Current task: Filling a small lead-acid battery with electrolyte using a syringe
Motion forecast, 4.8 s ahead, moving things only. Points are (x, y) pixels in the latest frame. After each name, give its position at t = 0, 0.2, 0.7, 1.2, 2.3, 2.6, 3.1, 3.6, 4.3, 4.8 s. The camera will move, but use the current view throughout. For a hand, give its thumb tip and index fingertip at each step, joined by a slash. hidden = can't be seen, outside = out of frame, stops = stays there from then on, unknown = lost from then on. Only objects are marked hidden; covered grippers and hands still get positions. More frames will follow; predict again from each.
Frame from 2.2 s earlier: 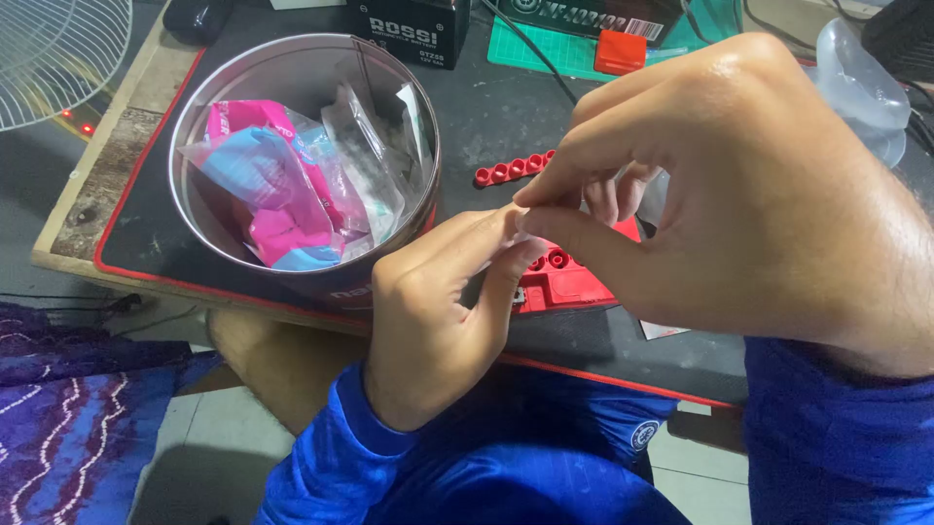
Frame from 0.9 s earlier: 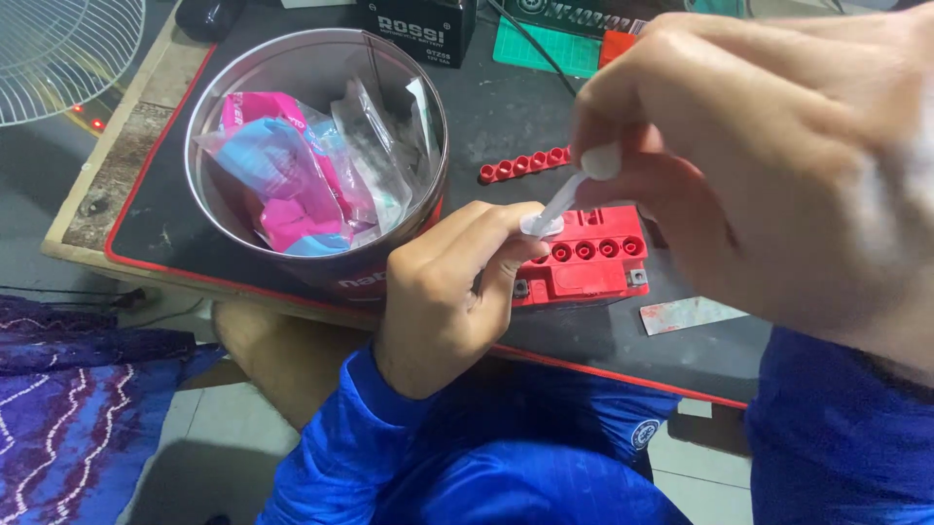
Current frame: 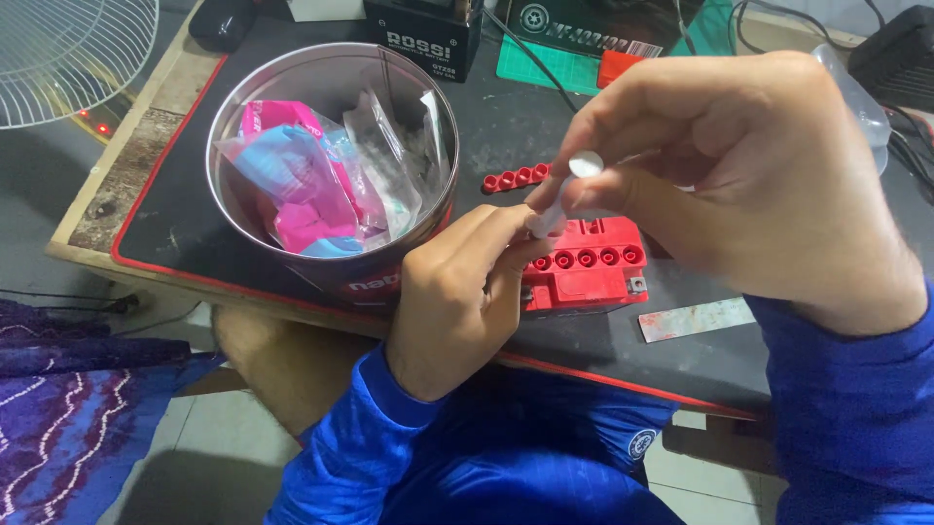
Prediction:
left hand: (526, 233)/(542, 228) (523, 235)/(541, 233) (529, 233)/(545, 226) (551, 241)/(538, 229) (551, 245)/(538, 229) (519, 241)/(533, 227) (529, 245)/(552, 227) (539, 252)/(534, 236) (553, 240)/(534, 237) (550, 239)/(530, 233)
right hand: (564, 171)/(577, 178) (564, 193)/(576, 174) (546, 179)/(599, 170) (559, 165)/(607, 161) (568, 155)/(613, 175) (583, 150)/(613, 173) (564, 157)/(613, 169) (570, 149)/(618, 175) (568, 154)/(619, 180) (553, 164)/(604, 178)

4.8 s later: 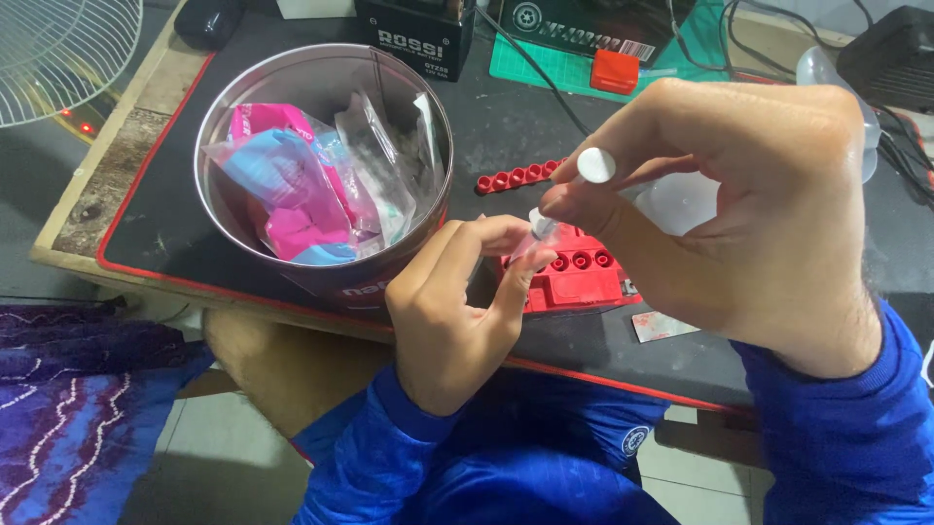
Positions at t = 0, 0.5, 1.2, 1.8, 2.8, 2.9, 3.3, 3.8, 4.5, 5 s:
clear plastic syringe with white plunger: (544, 226) (548, 220) (653, 186) (440, 103) (363, 122) (362, 130) (369, 134) (371, 133) (347, 143) (332, 143)
left hand: (544, 244)/(524, 238) (542, 249)/(529, 231) (617, 226)/(616, 184) (427, 150)/(398, 107) (356, 153)/(366, 144) (347, 157)/(362, 141) (360, 153)/(362, 140) (356, 151)/(359, 143) (334, 147)/(356, 123) (314, 135)/(347, 146)
right hand: (548, 171)/(598, 185) (561, 175)/(580, 197) (701, 147)/(848, 57) (500, 139)/outside (431, 138)/(447, 36) (438, 127)/(453, 55) (426, 116)/(441, 60) (434, 115)/(449, 51) (383, 121)/(362, 74) (367, 149)/(367, 116)

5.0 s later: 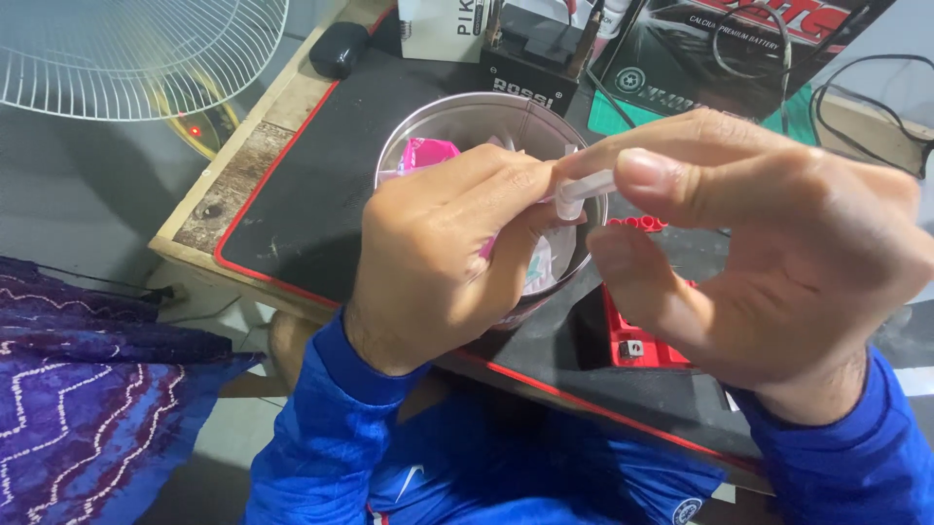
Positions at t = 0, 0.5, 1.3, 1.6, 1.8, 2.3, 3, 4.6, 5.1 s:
clear plastic syringe with white plunger: (571, 195) (564, 191) (562, 184) (560, 184) (558, 185) (552, 185) (546, 186) (608, 209) (593, 229)
left hand: (552, 187)/(568, 197) (555, 181)/(555, 207) (543, 177)/(563, 197) (546, 183)/(557, 184) (539, 183)/(559, 177) (539, 187)/(556, 171) (530, 187)/(563, 171) (572, 208)/(583, 206) (577, 231)/(589, 214)
right hand: (604, 205)/(639, 181) (615, 182)/(638, 188) (592, 186)/(623, 210) (574, 182)/(608, 203) (567, 172)/(593, 198) (554, 175)/(589, 211) (544, 186)/(584, 216) (835, 165)/(844, 162) unknown

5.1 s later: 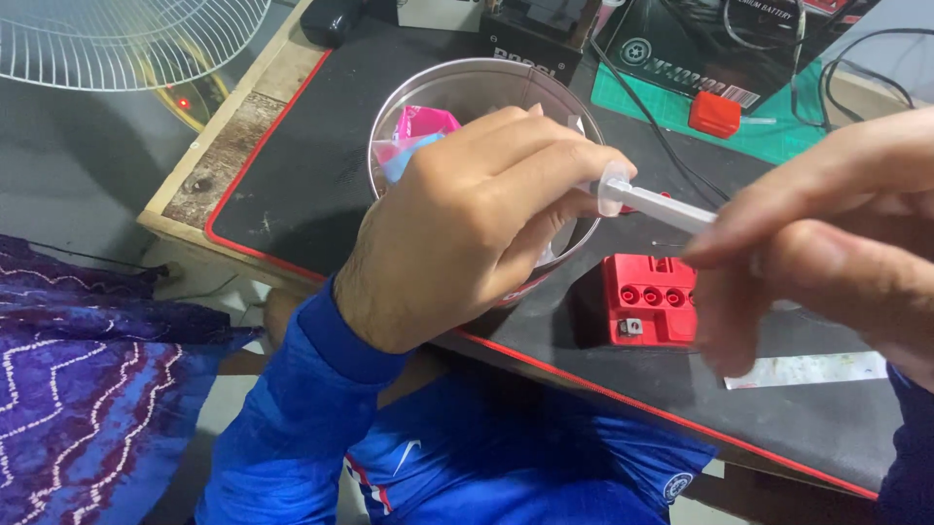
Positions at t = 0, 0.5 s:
left hand: (602, 193)/(616, 175) (566, 199)/(608, 173)

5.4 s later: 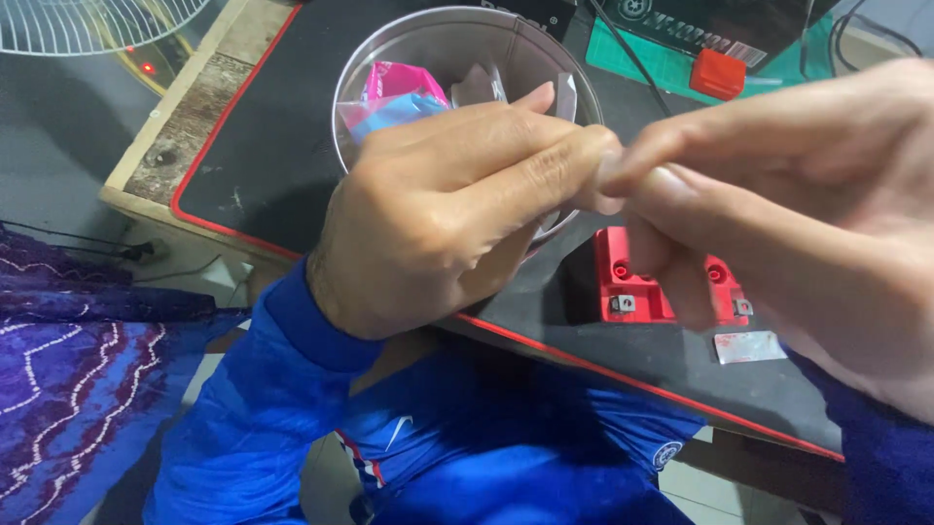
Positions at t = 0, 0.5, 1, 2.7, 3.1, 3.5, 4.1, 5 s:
clear plastic syringe with white plunger: (607, 175) (609, 189) (637, 199) (615, 204) (639, 213) (610, 194) outside (783, 227)
left hand: (574, 177)/(609, 144) (589, 201)/(603, 158) (606, 200)/(629, 174) (590, 210)/(612, 167) (597, 204)/(621, 181) (585, 204)/(619, 172) outside (782, 252)/(789, 216)

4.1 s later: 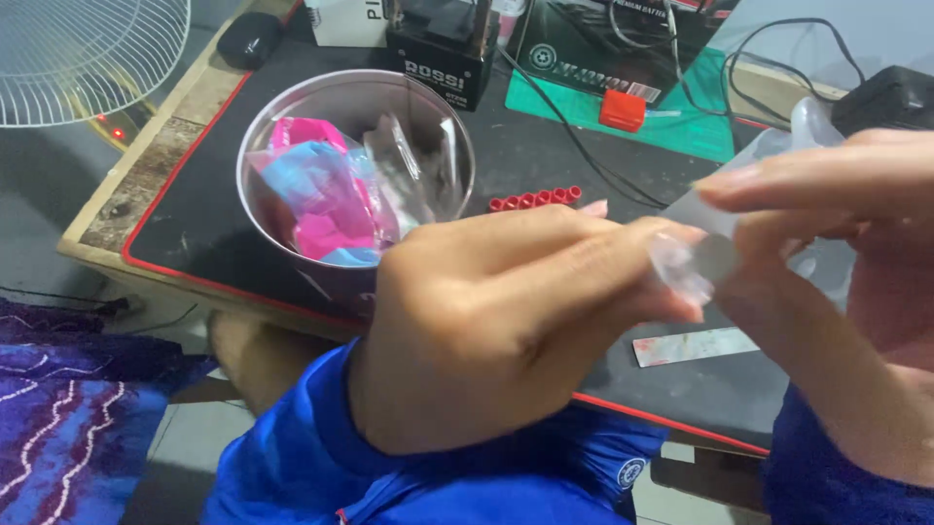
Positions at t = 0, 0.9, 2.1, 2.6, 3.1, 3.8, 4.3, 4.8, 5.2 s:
clear plastic syringe with white plunger: (680, 265) (592, 215) (576, 220) (579, 219) (574, 216) (581, 215) (575, 222) (577, 224) (584, 229)
left hand: (654, 283)/(678, 255) (600, 237)/(596, 206) (579, 240)/(579, 228) (577, 232)/(576, 238) (572, 232)/(581, 226) (572, 236)/(591, 216) (563, 235)/(585, 223) (565, 237)/(588, 224) (570, 240)/(589, 229)
right hand: (607, 223)/(591, 223) (593, 246)/(596, 238) (552, 240)/(578, 220) (597, 220)/(590, 219) (588, 211)/(587, 222) (595, 211)/(605, 213) (587, 213)/(590, 210) stops

